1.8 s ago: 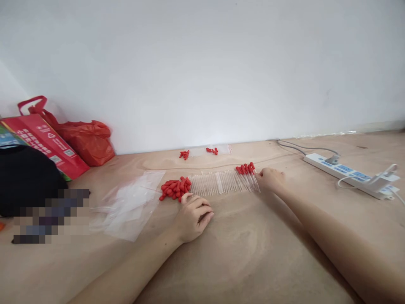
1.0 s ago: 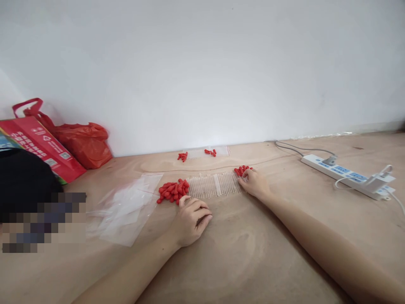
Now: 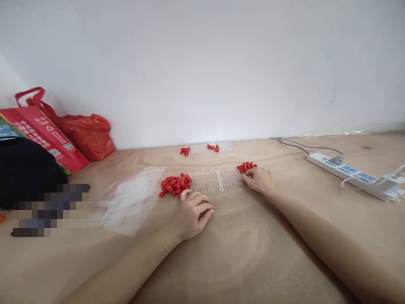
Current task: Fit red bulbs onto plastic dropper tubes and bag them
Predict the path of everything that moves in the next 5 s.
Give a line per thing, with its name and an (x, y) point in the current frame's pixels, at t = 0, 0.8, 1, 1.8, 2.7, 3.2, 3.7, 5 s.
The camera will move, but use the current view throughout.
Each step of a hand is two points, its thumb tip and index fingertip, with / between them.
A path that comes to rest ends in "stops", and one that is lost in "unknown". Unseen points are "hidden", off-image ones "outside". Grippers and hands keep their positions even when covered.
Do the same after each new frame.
red rubber bulb: hidden (181, 179) (181, 177) (207, 202) (209, 207) (209, 211) (209, 211) (240, 166)
clear plastic dropper tube: hidden hidden (239, 172) (220, 197) (219, 205) (219, 210) (218, 210) (245, 176)
left hand: (212, 209)/(213, 213) (185, 179)/(184, 179) (186, 176)/(184, 177) (209, 204)/(212, 202) (211, 207)/(211, 211) (212, 211)/(212, 214) (212, 211)/(212, 214) (206, 205)/(207, 203)
right hand: (243, 177)/(245, 181) (242, 173)/(244, 181) (241, 175)/(240, 178) (226, 200)/(221, 200) (226, 205)/(221, 206) (226, 208)/(225, 212) (222, 210)/(224, 214) (245, 173)/(246, 172)

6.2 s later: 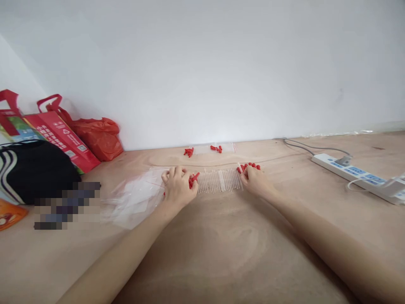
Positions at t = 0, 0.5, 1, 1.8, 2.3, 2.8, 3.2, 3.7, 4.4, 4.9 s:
red rubber bulb: (196, 177) (207, 208) (208, 201) (211, 210) (210, 212) (209, 208) (243, 164) (244, 165) hidden hidden
clear plastic dropper tube: (242, 170) (228, 194) (222, 202) (221, 208) (220, 211) (219, 208) (249, 173) hidden hidden hidden
left hand: (195, 182)/(192, 183) (208, 210)/(209, 205) (208, 202)/(210, 203) (212, 209)/(213, 213) (213, 211)/(213, 214) (212, 209)/(213, 211) (209, 208)/(211, 204) (209, 208)/(211, 210) (209, 208)/(211, 211) (195, 182)/(190, 183)
right hand: (243, 175)/(244, 179) (234, 198)/(227, 197) (229, 203)/(226, 204) (227, 209)/(223, 209) (226, 210)/(225, 214) (222, 210)/(223, 212) (248, 173)/(246, 174) (247, 173)/(248, 177) (248, 173)/(247, 175) (244, 179)/(244, 181)

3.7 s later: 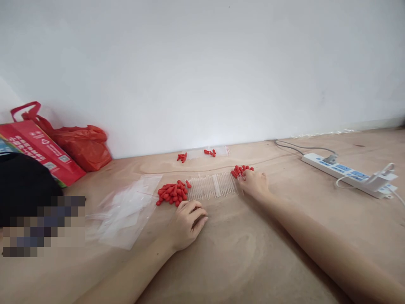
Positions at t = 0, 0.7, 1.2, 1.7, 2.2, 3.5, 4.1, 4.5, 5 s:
red rubber bulb: hidden hidden hidden hidden (204, 215) (207, 218) (205, 219) (207, 215) (224, 176)
clear plastic dropper tube: hidden hidden hidden hidden (223, 212) (216, 215) (215, 217) (213, 214) (233, 186)
left hand: (205, 217)/(207, 219) (205, 217)/(207, 219) (189, 189)/(184, 190) (191, 182)/(188, 184) (202, 217)/(204, 212) (208, 217)/(209, 222) (210, 219)/(209, 222) (208, 216)/(212, 215) (203, 212)/(205, 199)
right hand: (242, 177)/(243, 180) (242, 177)/(242, 179) (239, 183)/(239, 185) (239, 181)/(239, 181) (231, 213)/(234, 212) (221, 212)/(223, 215) (220, 216)/(222, 219) (215, 214)/(217, 218) (235, 188)/(232, 187)

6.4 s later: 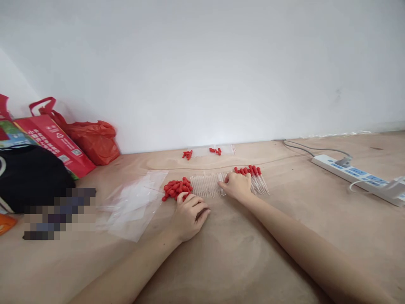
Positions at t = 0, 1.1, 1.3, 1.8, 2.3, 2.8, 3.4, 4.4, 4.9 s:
red rubber bulb: hidden (206, 206) (205, 212) (210, 207) (211, 209) (212, 214) (210, 217) (240, 170) (239, 171)
clear plastic dropper tube: (223, 183) (227, 196) (230, 200) (224, 204) (222, 208) (222, 212) (219, 216) (245, 179) hidden
left hand: (207, 208)/(209, 210) (203, 208)/(207, 207) (198, 217)/(205, 212) (212, 209)/(213, 211) (213, 209)/(215, 210) (214, 213)/(215, 217) (214, 217)/(215, 219) (207, 210)/(211, 199) (207, 211)/(211, 200)
right hand: (221, 181)/(227, 185) (233, 198)/(233, 202) (238, 204)/(229, 199) (231, 207)/(226, 207) (230, 210)/(223, 209) (233, 210)/(223, 211) (225, 214)/(223, 217) (245, 177)/(245, 176) (240, 178)/(240, 180)

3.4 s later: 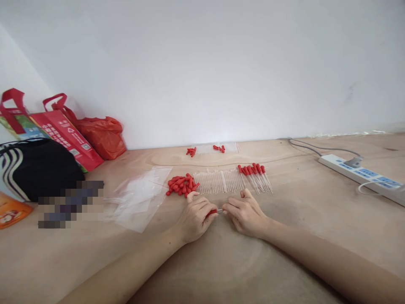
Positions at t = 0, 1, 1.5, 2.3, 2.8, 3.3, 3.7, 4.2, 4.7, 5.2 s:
red rubber bulb: (213, 212) (244, 167) (242, 168) hidden hidden hidden hidden hidden hidden hidden
clear plastic dropper tube: (221, 211) (248, 177) hidden hidden hidden hidden hidden hidden hidden hidden
red rubber bulb: hidden hidden hidden (183, 182) (189, 180) (212, 201) (213, 202) (214, 206) (214, 209) (213, 212)
clear plastic dropper tube: hidden hidden hidden hidden (241, 179) (230, 192) (225, 200) (223, 205) (223, 207) (222, 210)
left hand: (216, 212)/(217, 214) (209, 206)/(214, 195) (209, 206)/(214, 196) (196, 189)/(193, 186) (197, 186)/(197, 186) (211, 202)/(214, 202) (214, 203)/(216, 203) (216, 207)/(216, 211) (216, 210)/(216, 214) (216, 212)/(216, 216)
right hand: (227, 209)/(225, 212) (248, 174)/(249, 173) (243, 175)/(243, 177) (241, 176)/(242, 176) (242, 181)/(243, 186) (239, 198)/(229, 194) (232, 203)/(228, 203) (231, 206)/(225, 206) (232, 206)/(229, 210) (228, 209)/(230, 214)

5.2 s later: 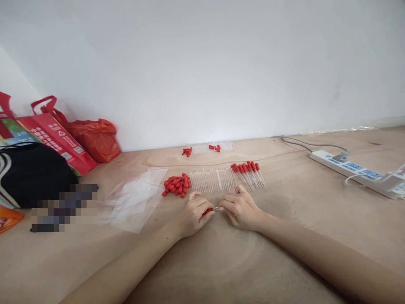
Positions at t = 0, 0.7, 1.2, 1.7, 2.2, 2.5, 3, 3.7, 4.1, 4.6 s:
red rubber bulb: (209, 210) (209, 204) (247, 163) hidden hidden hidden hidden hidden hidden hidden
clear plastic dropper tube: (218, 209) (216, 204) (253, 171) hidden hidden hidden hidden hidden hidden hidden
red rubber bulb: hidden hidden hidden hidden hidden (174, 180) (193, 189) (209, 203) (212, 205) (212, 209)
clear plastic dropper tube: hidden hidden hidden hidden hidden (232, 175) (236, 187) (223, 201) (222, 205) (221, 209)
left hand: (212, 210)/(211, 214) (209, 204)/(212, 199) (206, 202)/(207, 201) (202, 198)/(201, 199) (186, 188)/(182, 185) (188, 185)/(182, 185) (191, 192)/(190, 191) (210, 203)/(211, 206) (211, 205)/(215, 208) (213, 210)/(214, 214)
right hand: (223, 207)/(225, 212) (223, 204)/(220, 205) (251, 170)/(252, 169) (239, 175)/(241, 178) (236, 177)/(237, 178) (235, 176)/(236, 178) (241, 190)/(238, 191) (231, 201)/(227, 203) (229, 206)/(224, 207) (228, 208)/(228, 213)

